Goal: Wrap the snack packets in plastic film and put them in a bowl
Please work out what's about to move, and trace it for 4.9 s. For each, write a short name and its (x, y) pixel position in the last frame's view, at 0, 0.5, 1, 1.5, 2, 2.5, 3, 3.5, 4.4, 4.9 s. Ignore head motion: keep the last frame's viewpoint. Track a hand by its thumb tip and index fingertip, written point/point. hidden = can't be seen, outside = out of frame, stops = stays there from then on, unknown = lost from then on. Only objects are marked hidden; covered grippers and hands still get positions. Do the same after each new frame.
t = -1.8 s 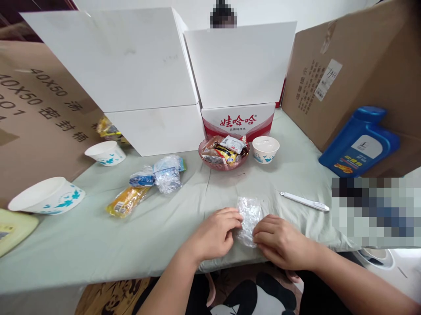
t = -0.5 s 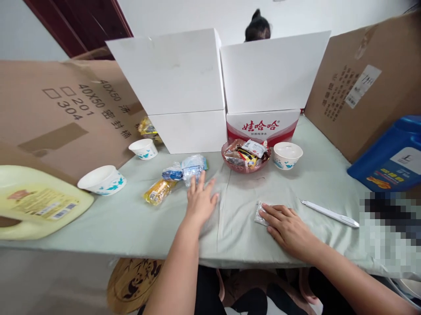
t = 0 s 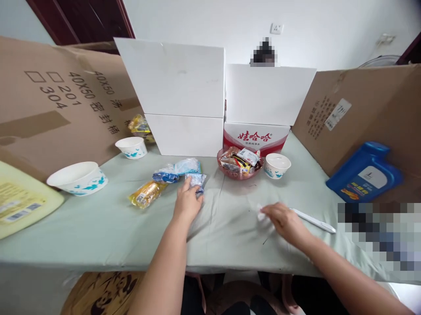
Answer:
clear plastic film: (261, 214) (271, 164) hidden hidden hidden hidden hidden hidden hidden hidden
dark blue snack packet: (197, 183) (246, 209) (248, 212) (246, 210) (253, 214) (256, 213) (250, 211) (257, 215) (255, 211) (254, 214)
clear plastic film: (197, 181) (246, 207) (249, 211) (247, 208) (255, 213) (268, 209) (244, 208) (268, 228) (257, 207) (252, 240)
white pen-shaped cutter: (314, 221) (314, 221) (298, 212) (297, 220) stops
left hand: (201, 195)/(200, 188) (239, 221)/(241, 218) (240, 218)/(244, 211) (245, 219)/(245, 194) (249, 220)/(251, 196) (245, 217)/(249, 203) (216, 201)/(215, 196) (244, 212)/(249, 206) (247, 228)/(249, 233) (244, 226)/(243, 204)
right hand: (272, 211)/(261, 209) (265, 164)/(270, 165) (294, 208)/(291, 202) (255, 215)/(250, 213) (257, 230)/(257, 205) (284, 211)/(283, 212) (267, 220)/(266, 209) (288, 207)/(285, 201) (262, 247)/(254, 217) (272, 243)/(273, 214)

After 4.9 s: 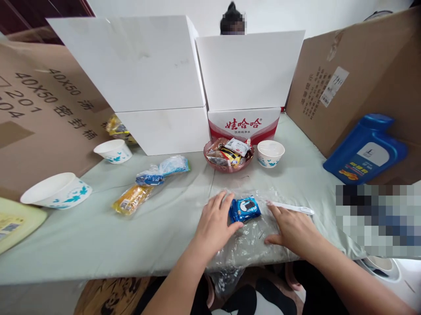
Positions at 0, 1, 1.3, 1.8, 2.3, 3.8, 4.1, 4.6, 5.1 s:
dark blue snack packet: (245, 209) (260, 166) (233, 151) stops
clear plastic film: (245, 236) (237, 223) (239, 216) (237, 226) (233, 223) (240, 218) (235, 220) (241, 223) (245, 221)
left hand: (236, 221)/(233, 199) (239, 244)/(235, 196) (238, 244)/(234, 198) (230, 248)/(231, 202) (216, 253)/(224, 215) (235, 242)/(238, 212) (234, 242)/(236, 210) (230, 259)/(231, 244) (205, 242)/(207, 232)
right hand: (267, 235)/(267, 206) (257, 161)/(255, 164) (235, 146)/(236, 142) (263, 244)/(248, 220) (272, 247)/(275, 249) (270, 195)/(271, 192) (255, 243)/(250, 225) (282, 245)/(279, 249) (287, 216)/(287, 220)

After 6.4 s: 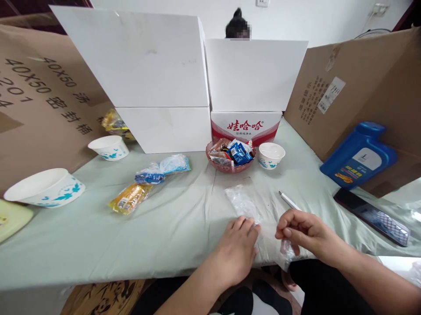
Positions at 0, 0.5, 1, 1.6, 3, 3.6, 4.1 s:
clear plastic film: (255, 220) (249, 205) (242, 200) (244, 204) (248, 198) hidden hidden
left hand: (254, 246)/(261, 229) (241, 234)/(251, 223) (238, 223)/(245, 213) (236, 205)/(236, 209) (239, 215)/(243, 215) (242, 220)/(245, 214) (245, 222)/(245, 214)
right hand: (281, 226)/(278, 227) (246, 173)/(246, 179) (241, 203)/(235, 197) (252, 212)/(249, 213) (252, 191)/(246, 193) unknown

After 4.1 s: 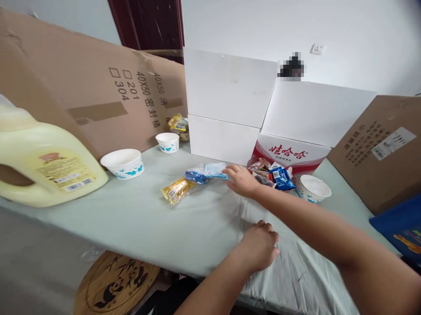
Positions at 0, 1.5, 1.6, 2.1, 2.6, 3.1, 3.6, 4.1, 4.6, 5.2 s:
light blue snack packet: (216, 171) (266, 229) (268, 229) (282, 228) (291, 232) (289, 233) (297, 235) (287, 235) stops
clear plastic film: (215, 169) (267, 227) (268, 227) (283, 226) (293, 231) (287, 230) (284, 228) (288, 221) (289, 222) (291, 257)
white pen-shaped cutter: (344, 257) (344, 257) (344, 257) (328, 244) (348, 252) (381, 267) stops
left hand: (279, 253)/(278, 244) (237, 205)/(224, 201) (247, 215)/(237, 205) (279, 250)/(292, 232) (283, 243)/(291, 225) (269, 223)/(271, 224) (290, 256)/(292, 262) (268, 224)/(274, 219) (268, 225)/(274, 218) (274, 254)/(280, 235)
right hand: (230, 179)/(225, 171) (285, 238)/(272, 229) (288, 248)/(274, 235) (328, 246)/(321, 237) (319, 247)/(307, 237) (313, 242)/(303, 235) (324, 259)/(316, 253) (309, 240)/(303, 230) (310, 239)/(304, 234) (296, 256)/(287, 239)

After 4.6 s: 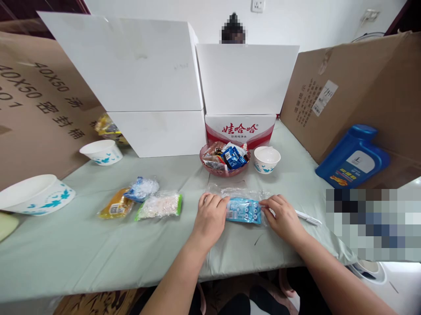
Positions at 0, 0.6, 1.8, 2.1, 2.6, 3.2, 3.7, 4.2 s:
light blue snack packet: (243, 210) (239, 210) (226, 151) (221, 152) (227, 154) stops
clear plastic film: (240, 198) (242, 230) (245, 227) (245, 228) (239, 229) (234, 228) (240, 233) (241, 238)
left hand: (224, 207)/(230, 199) (232, 231)/(236, 212) (237, 253)/(231, 209) (237, 253)/(230, 209) (230, 252)/(225, 210) (214, 212)/(211, 197) (205, 247)/(208, 249) (207, 244)/(203, 247)
right hand: (263, 206)/(258, 203) (251, 225)/(241, 213) (231, 147)/(235, 148) (220, 147)/(227, 142) (239, 219)/(237, 198) (244, 215)/(246, 192) (288, 285)/(269, 246) (285, 241)/(281, 246)

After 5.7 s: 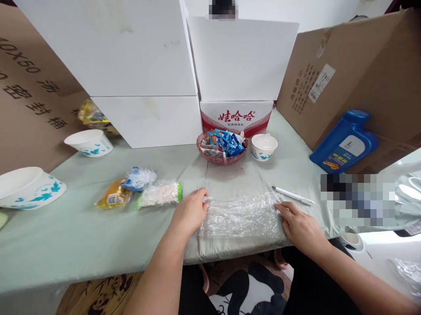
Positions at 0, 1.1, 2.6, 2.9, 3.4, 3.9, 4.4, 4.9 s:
clear plastic film: (241, 217) (239, 224) (249, 210) (253, 209) (260, 215) (255, 205) (254, 202) (254, 194)
left hand: (203, 203)/(207, 197) (216, 236)/(221, 218) (251, 225)/(246, 200) (252, 230)/(250, 204) (256, 253)/(268, 236) (240, 234)/(251, 202) (247, 232)/(257, 220) (245, 215)/(249, 217)
right hand: (288, 218)/(275, 206) (268, 261)/(258, 215) (269, 245)/(264, 207) (282, 239)/(273, 214) (299, 249)/(284, 247) (247, 184)/(244, 181) (252, 185)/(249, 182) (249, 209)/(246, 200)

